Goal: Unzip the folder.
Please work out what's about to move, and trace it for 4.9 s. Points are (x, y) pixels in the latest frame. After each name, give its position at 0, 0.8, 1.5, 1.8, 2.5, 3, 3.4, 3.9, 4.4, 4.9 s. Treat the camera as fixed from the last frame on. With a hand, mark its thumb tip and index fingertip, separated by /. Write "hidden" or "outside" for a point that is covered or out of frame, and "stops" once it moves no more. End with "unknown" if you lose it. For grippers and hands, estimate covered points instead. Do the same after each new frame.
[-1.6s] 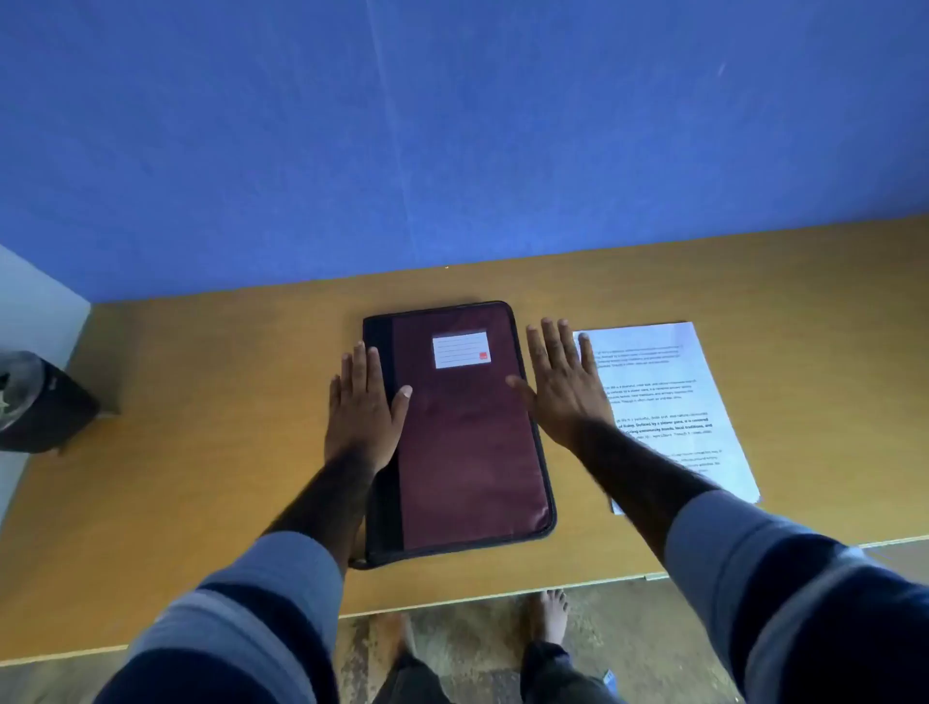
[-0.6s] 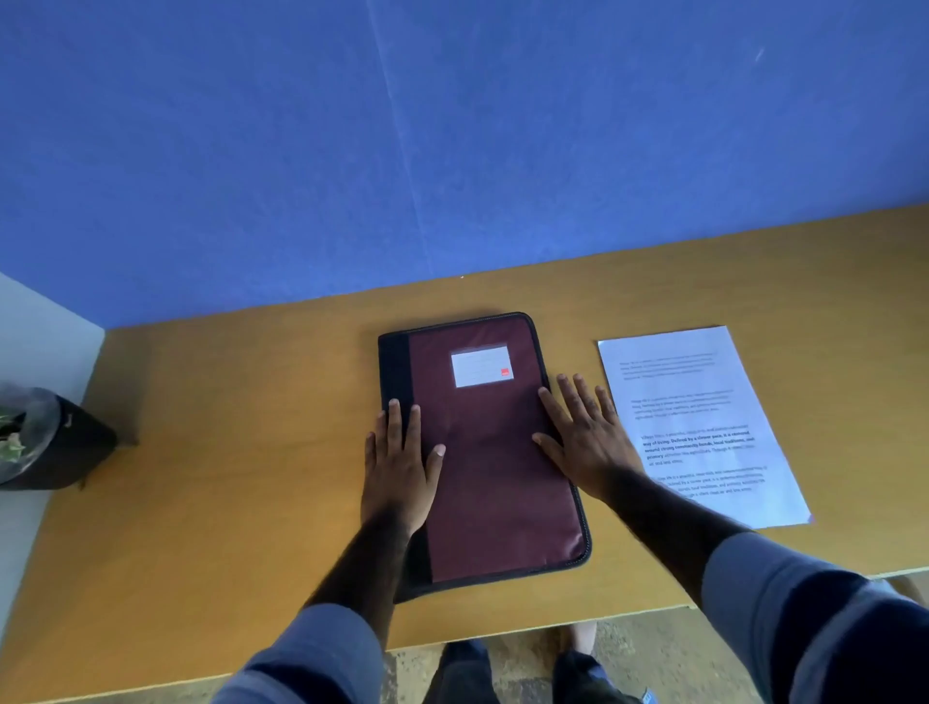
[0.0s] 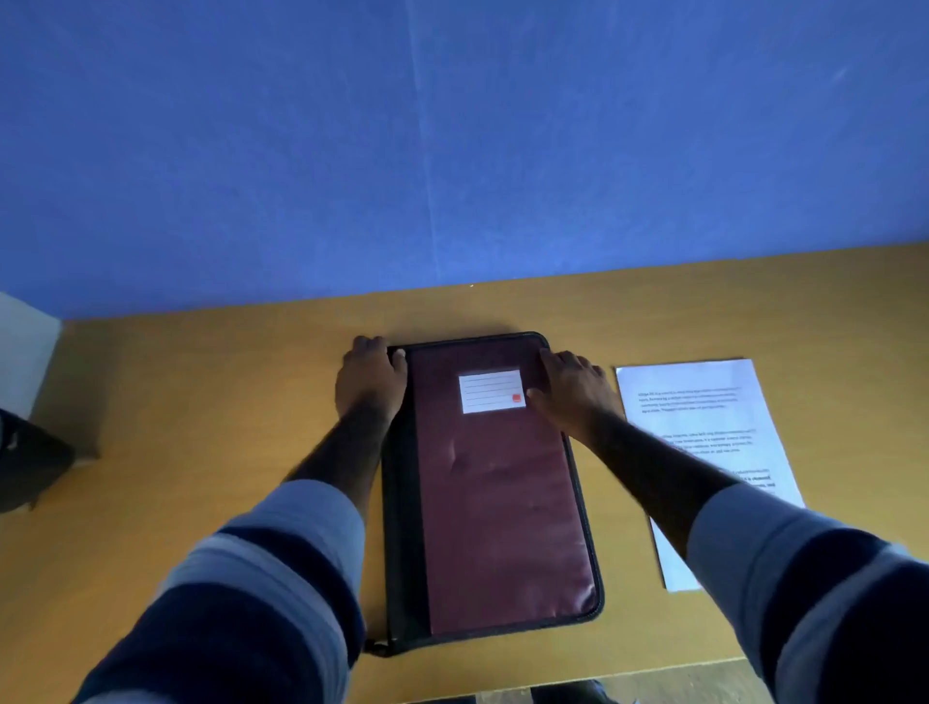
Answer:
right hand: (533, 390)/(544, 353) (536, 363)/(540, 339) (535, 362)/(540, 339) (536, 361)/(540, 338) (538, 361)/(540, 348) (558, 348)/(554, 346) (558, 346)/(543, 330) (562, 356)/(552, 349) (574, 362)/(569, 369) (587, 410)/(577, 409)

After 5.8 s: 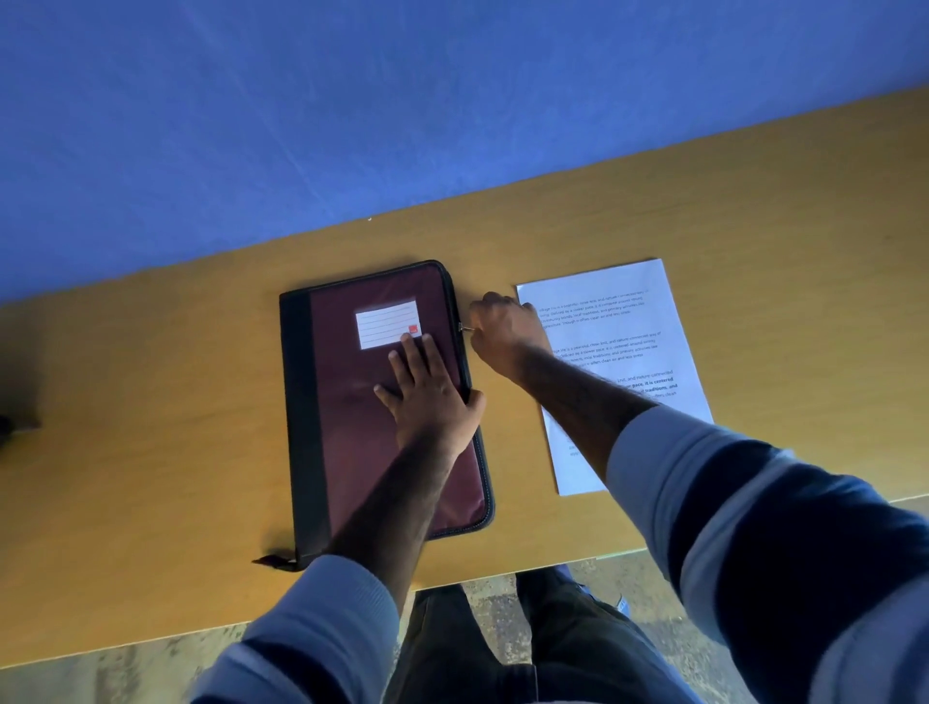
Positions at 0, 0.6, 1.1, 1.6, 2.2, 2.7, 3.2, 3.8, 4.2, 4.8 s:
maroon zippered document folder: (379, 404) (382, 402) (384, 404) (385, 401) (380, 412) (371, 421) (365, 432) (364, 435) (368, 420) (372, 416)
left hand: (475, 390)/(424, 339) (478, 381)/(424, 339) (475, 376)/(425, 339) (470, 371)/(425, 334) (473, 387)/(430, 349) (378, 561)/(325, 481) (374, 557)/(322, 484) (404, 578)/(374, 566) (426, 551)/(405, 564) (362, 564)/(359, 569)
right hand: (489, 330)/(482, 327) (499, 381)/(494, 384) (482, 382)/(491, 393) (488, 386)/(486, 387) (515, 478)/(511, 471) (507, 479)/(497, 473) (491, 554)/(482, 546) (445, 557)/(448, 557) (460, 476)/(480, 447) (456, 468)/(470, 421)

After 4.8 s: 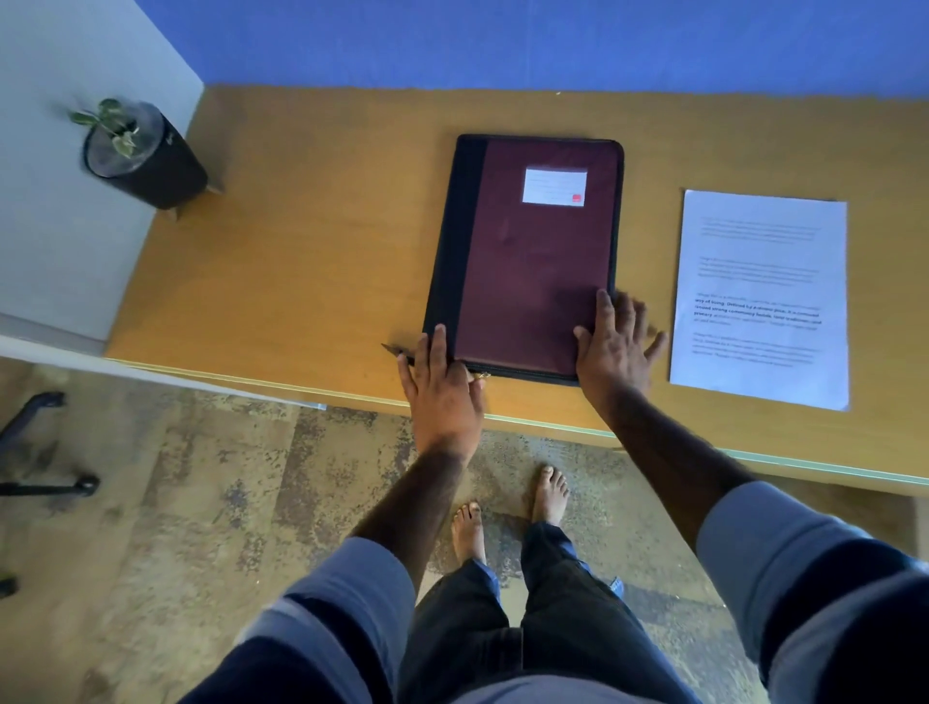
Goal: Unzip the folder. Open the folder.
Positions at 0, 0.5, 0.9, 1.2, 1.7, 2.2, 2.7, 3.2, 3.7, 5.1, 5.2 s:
maroon zippered document folder: (527, 253) (525, 253) (524, 253) (526, 256) (540, 252) (533, 231) (430, 225) (436, 247) (445, 258) (440, 265) (440, 265)
left hand: (476, 378)/(469, 384) (391, 377)/(381, 381) (425, 341)/(410, 317) (477, 303)/(440, 282) (506, 301)/(466, 278) (478, 283)/(463, 280) (314, 134)/(375, 181) (284, 176)/(286, 189) (289, 218)/(281, 204) (369, 268)/(354, 237) (402, 274)/(392, 238)
right hand: (583, 327)/(608, 292) (584, 328)/(608, 293) (582, 323)/(618, 289) (594, 313)/(612, 301) (619, 314)/(627, 307) (569, 217)/(584, 190) (311, 252)/(335, 184) (422, 268)/(449, 227) (516, 292)/(548, 253) (536, 319)/(572, 277) (540, 321)/(576, 280)

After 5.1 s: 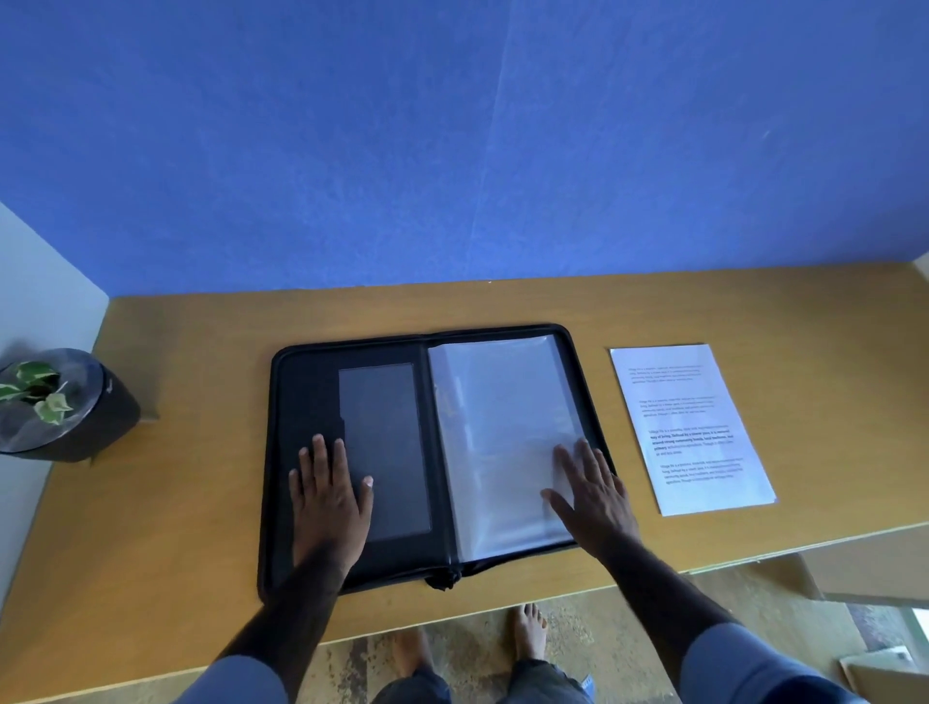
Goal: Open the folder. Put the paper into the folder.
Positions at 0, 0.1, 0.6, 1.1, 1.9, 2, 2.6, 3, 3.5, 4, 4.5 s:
printed white paper sheets: (688, 425) (688, 425) (688, 425) (688, 425) (688, 425) (692, 427) (700, 423) (729, 361) (768, 327) (771, 332) (763, 339)
left hand: (375, 478)/(343, 445) (415, 479)/(389, 440) (505, 462)/(478, 432) (643, 455)/(616, 403) (654, 484)/(643, 411) (654, 482)/(643, 410) (658, 478)/(647, 407) (699, 365)/(689, 361) (731, 334)/(751, 314) (727, 338)/(754, 316) (735, 333)/(740, 316)
right hand: (548, 490)/(565, 443) (552, 491)/(568, 445) (585, 470)/(579, 454) (703, 404)/(701, 378) (709, 377)/(706, 346) (706, 370)/(705, 343) (741, 413)/(731, 411) (768, 369)/(753, 355) (779, 352)/(769, 334) (780, 352)/(777, 339) (778, 352)/(770, 335)

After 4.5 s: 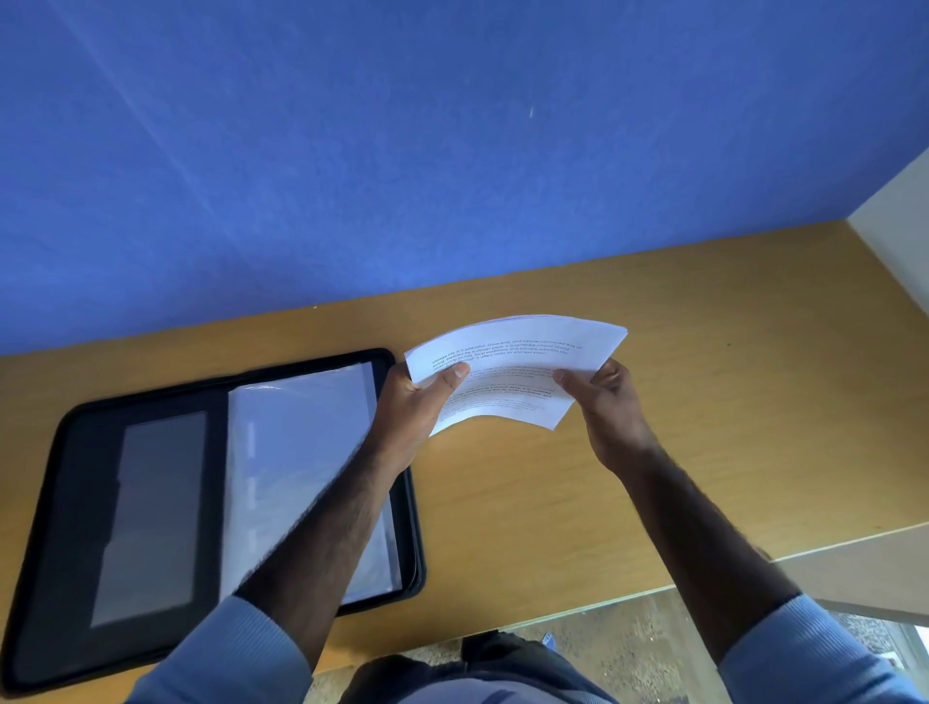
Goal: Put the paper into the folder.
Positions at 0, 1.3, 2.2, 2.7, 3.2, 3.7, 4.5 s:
printed white paper sheets: (511, 369) (404, 369) (346, 311) (274, 255) (213, 271) (212, 302) (244, 318)
left hand: (466, 367)/(470, 347) (354, 361)/(353, 347) (272, 405)/(268, 392) (261, 403)/(265, 402) (282, 391)/(288, 390) (313, 383)/(319, 385) (323, 363)/(328, 367)
right hand: (557, 376)/(546, 357) (483, 388)/(471, 390) (426, 319)/(409, 321) (359, 253)/(363, 260) (304, 254)/(309, 259) (294, 290)/(295, 296) (317, 305)/(315, 312)

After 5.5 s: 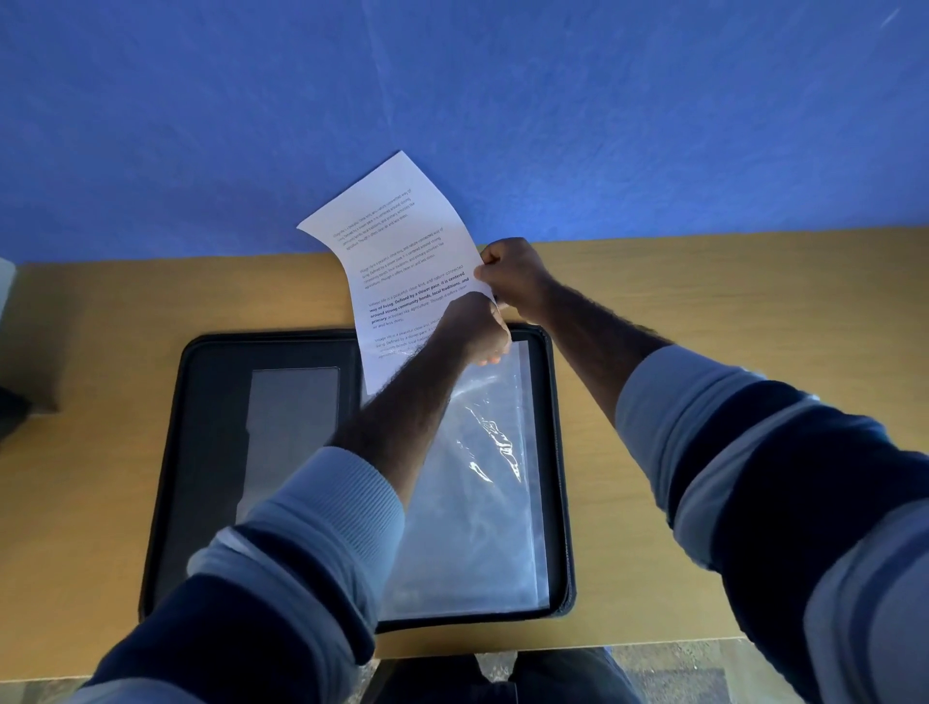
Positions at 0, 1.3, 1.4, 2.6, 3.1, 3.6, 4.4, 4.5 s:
printed white paper sheets: (406, 276) (425, 288) (424, 291) (440, 366) (438, 369) (438, 401) (443, 428) (445, 438)
left hand: (492, 344)/(496, 348) (493, 317)/(500, 329) (490, 322)/(495, 332) (474, 329)/(471, 333) (472, 325)/(472, 330) (471, 329)/(474, 333) (462, 327)/(461, 311) (462, 336)/(461, 320)
right hand: (489, 280)/(489, 278) (511, 313)/(505, 302) (506, 315)/(503, 306) (500, 332)/(494, 320) (500, 332)/(489, 324) (496, 339)/(498, 347) (504, 349)/(498, 348) (502, 350)/(495, 347)

